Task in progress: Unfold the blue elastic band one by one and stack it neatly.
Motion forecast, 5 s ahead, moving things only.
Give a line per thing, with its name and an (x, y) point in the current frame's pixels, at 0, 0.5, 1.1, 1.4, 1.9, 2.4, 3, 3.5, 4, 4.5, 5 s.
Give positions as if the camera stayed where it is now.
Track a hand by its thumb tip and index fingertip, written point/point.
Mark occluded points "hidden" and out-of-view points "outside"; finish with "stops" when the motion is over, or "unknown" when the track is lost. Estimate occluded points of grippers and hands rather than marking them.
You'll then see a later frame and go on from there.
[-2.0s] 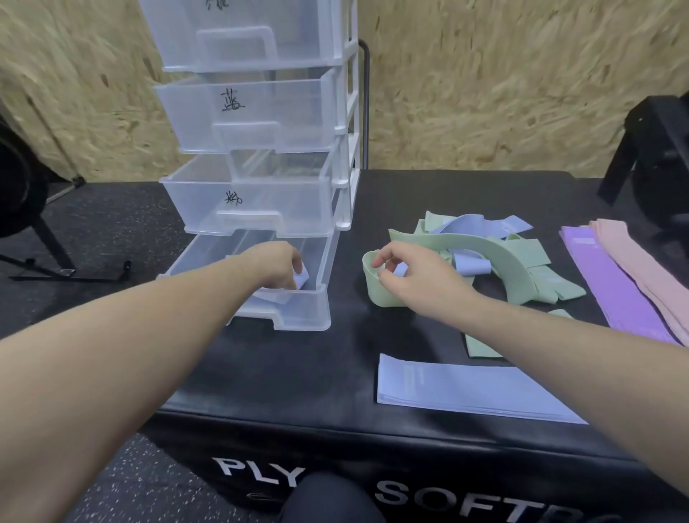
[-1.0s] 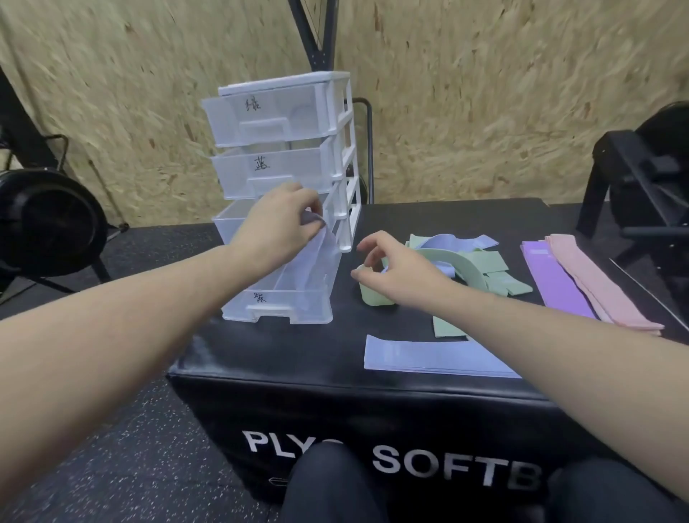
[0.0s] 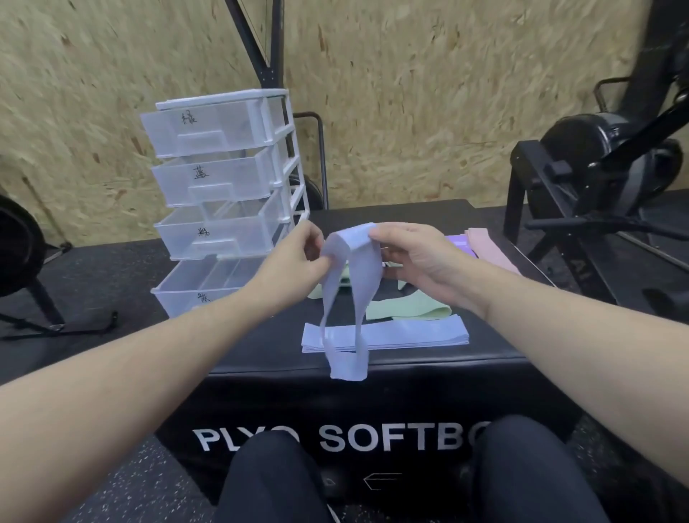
blue elastic band: (351, 291) (394, 305) (386, 291) (382, 272) (381, 281) (386, 305) (385, 331) stops
blue elastic band: (374, 264) (374, 264) (374, 264) (374, 264) (374, 264) (374, 264) (374, 264) (374, 264) (371, 267) (373, 256) (381, 229)
left hand: (328, 254)/(321, 253) (388, 251)/(382, 225) (372, 209)/(376, 228) (343, 211)/(352, 220) (310, 249)/(315, 245) (303, 301)/(312, 295) (307, 323)/(315, 316) (328, 297)/(336, 292) (355, 279)/(361, 273) (363, 281)/(362, 259) (386, 249)/(374, 230)
right hand: (368, 235)/(360, 240) (381, 225)/(381, 231) (376, 268)/(371, 268) (389, 271)/(400, 285) (412, 293)/(425, 309) (449, 302)/(445, 292) (451, 316)/(447, 309) (406, 290)/(401, 287) (380, 270)/(369, 263) (385, 248)/(385, 250) (394, 221)/(389, 221)

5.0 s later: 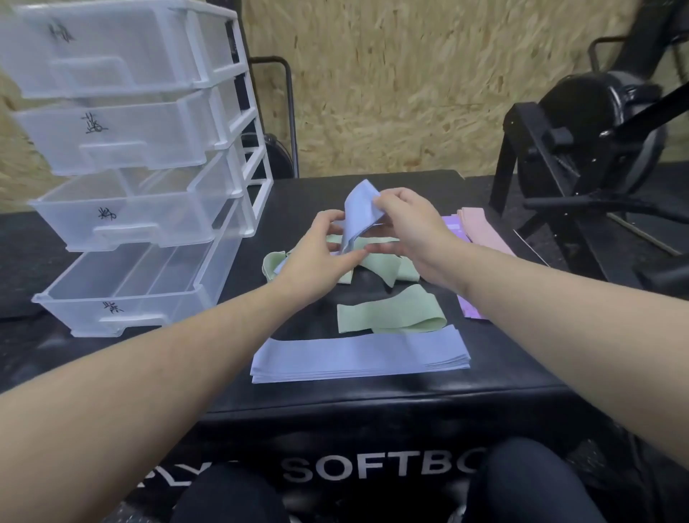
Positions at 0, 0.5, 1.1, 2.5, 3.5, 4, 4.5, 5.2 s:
blue elastic band: (360, 213) (361, 260) (357, 340) (363, 319) (361, 355) stops
blue elastic band: (286, 267) (286, 267) (286, 267) (286, 267) (286, 267) (286, 267) (290, 270) (308, 264)
green elastic band: (274, 264) (274, 264) (274, 264) (274, 264) (274, 264) (286, 273) (296, 279) (305, 289)
left hand: (366, 244)/(349, 216) (350, 236)/(349, 244) (388, 308)/(352, 321) (285, 321)/(286, 319) (284, 330)/(289, 322) (295, 271)/(292, 261) (288, 276)/(298, 255) (309, 262)/(301, 242)
right hand: (377, 204)/(370, 205) (379, 223)/(385, 209) (391, 289)/(395, 281) (449, 317)/(441, 315) (434, 314)/(431, 314) (377, 286)/(372, 287) (357, 269)/(351, 270) (352, 266)/(345, 265)

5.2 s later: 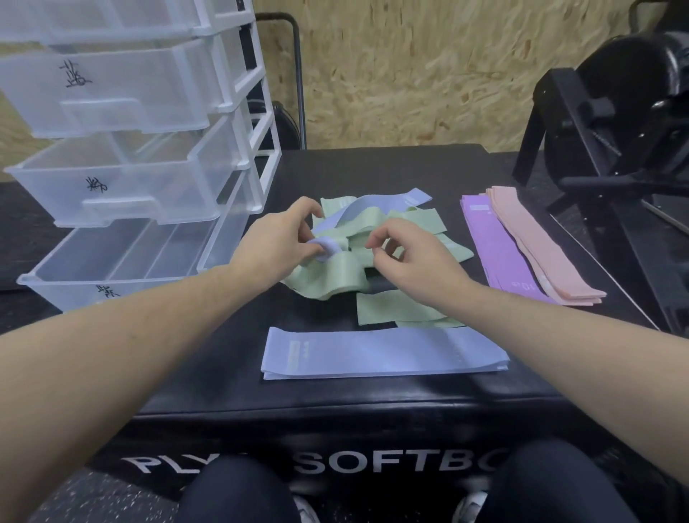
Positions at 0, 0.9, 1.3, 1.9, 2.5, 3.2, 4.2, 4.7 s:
blue elastic band: (326, 247) (349, 228) (361, 225) (348, 207) (322, 205) (357, 246) (400, 341) (442, 351)
green elastic band: (323, 276) (286, 308) stops
left hand: (327, 245)/(318, 222) (332, 209)/(341, 210) (331, 228)/(339, 203) (324, 209)/(341, 195) (301, 189)/(316, 175) (302, 213)/(304, 176) (358, 308)/(349, 244) (382, 308)/(405, 296)
right hand: (377, 251)/(369, 250) (361, 215)/(360, 223) (377, 201)/(365, 208) (351, 168)/(352, 168) (335, 196)/(333, 184) (364, 196)/(357, 195) (401, 306)/(394, 311) (461, 212)/(454, 258)

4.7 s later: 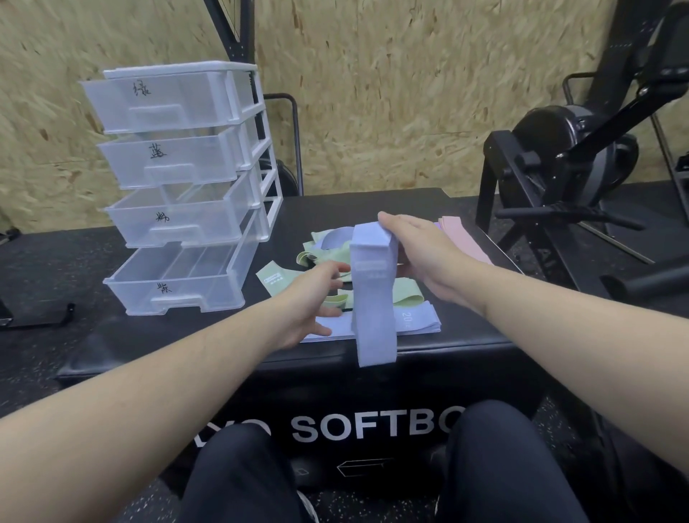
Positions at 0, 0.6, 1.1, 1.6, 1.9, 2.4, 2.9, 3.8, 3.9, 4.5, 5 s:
blue elastic band: (375, 291) (378, 308) (384, 303) (375, 289) (374, 280) (356, 303) (353, 320) stops
blue elastic band: (338, 236) (338, 236) (338, 236) (338, 236) (338, 236) (338, 236) (338, 236) (338, 236) (338, 236) (344, 212) (345, 192)
left hand: (342, 271)/(358, 269) (380, 256)/(383, 252) (365, 239)/(369, 248) (348, 221)/(345, 234) (322, 221)/(325, 232) (280, 274)/(280, 272) (275, 316)/(288, 305) (320, 249)/(322, 245) (321, 243)/(321, 240) (324, 221)/(331, 216) (326, 208)/(343, 187)
right hand: (377, 216)/(376, 239) (382, 223)/(374, 251) (385, 228)/(370, 252) (366, 293)/(359, 284) (375, 283)/(378, 297) (405, 302)/(409, 296) (419, 306)/(415, 296) (373, 254)/(366, 254) (367, 249)/(361, 249) (365, 243)/(359, 233) (350, 205)/(353, 206)

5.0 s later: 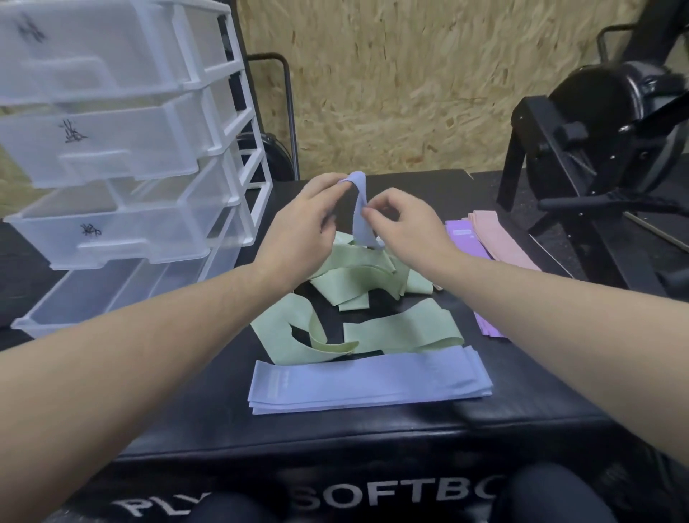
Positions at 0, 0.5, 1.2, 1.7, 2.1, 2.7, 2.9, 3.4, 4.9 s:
blue elastic band: (361, 210) (387, 275) (426, 330) (423, 327) (399, 333) (363, 364) (362, 370) (353, 381) hidden
stack of blue elastic bands: (370, 384) (370, 384) (370, 384) (370, 384) (370, 384) (370, 384) (370, 384) (359, 388) (477, 311)
left hand: (326, 216)/(351, 183) (312, 232)/(372, 196) (335, 225)/(346, 177) (292, 279)/(313, 246) (289, 304)/(285, 270) (262, 367)/(270, 348) (267, 374)/(273, 355) (275, 392)/(267, 358) (405, 282)/(394, 285)
right hand: (362, 210)/(366, 212) (388, 204)/(381, 210) (425, 304)/(430, 326) (430, 332)/(458, 365) (440, 351)/(482, 366) (422, 353)/(413, 339) (424, 360)/(416, 353) (401, 411)/(386, 361) (469, 243)/(463, 234)

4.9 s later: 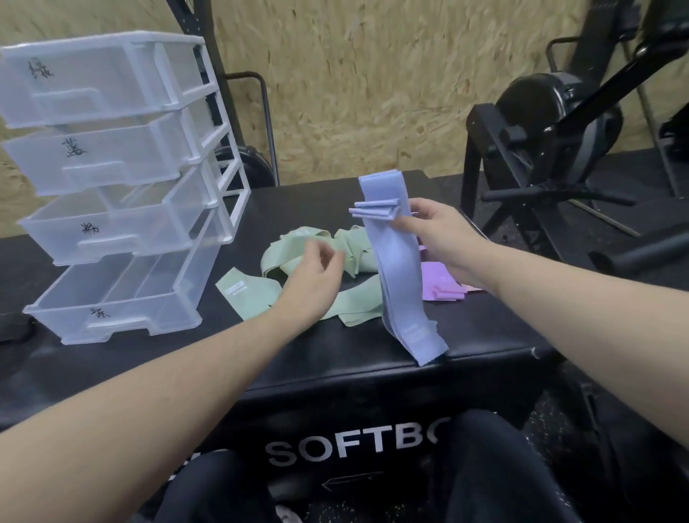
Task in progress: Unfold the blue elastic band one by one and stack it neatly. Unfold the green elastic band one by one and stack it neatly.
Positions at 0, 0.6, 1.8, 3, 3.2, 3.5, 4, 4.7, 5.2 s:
stack of blue elastic bands: (398, 270) (417, 260) (382, 252) (387, 250) (383, 252) (382, 252) (377, 244) stops
pile of green elastic bands: (323, 251) (324, 251) (299, 250) (289, 255) stops
green elastic band: (357, 303) (362, 299) (325, 266) (326, 251) (326, 251) (326, 251) (314, 267) (299, 280) (297, 271)
left hand: (344, 251)/(337, 255) (386, 294)/(397, 260) (346, 257)/(351, 240) (376, 269)/(376, 252) (378, 268)/(376, 251) (357, 274)/(365, 261) (315, 310)/(309, 289) (301, 315)/(279, 266) (305, 300)/(276, 248)
right hand: (389, 218)/(385, 212) (412, 210)/(406, 205) (374, 212)/(371, 206) (388, 243)/(391, 243) (381, 254)/(387, 246) (380, 255)/(377, 236) (331, 280)/(319, 257) (321, 269)/(319, 269) (315, 243)/(310, 245)

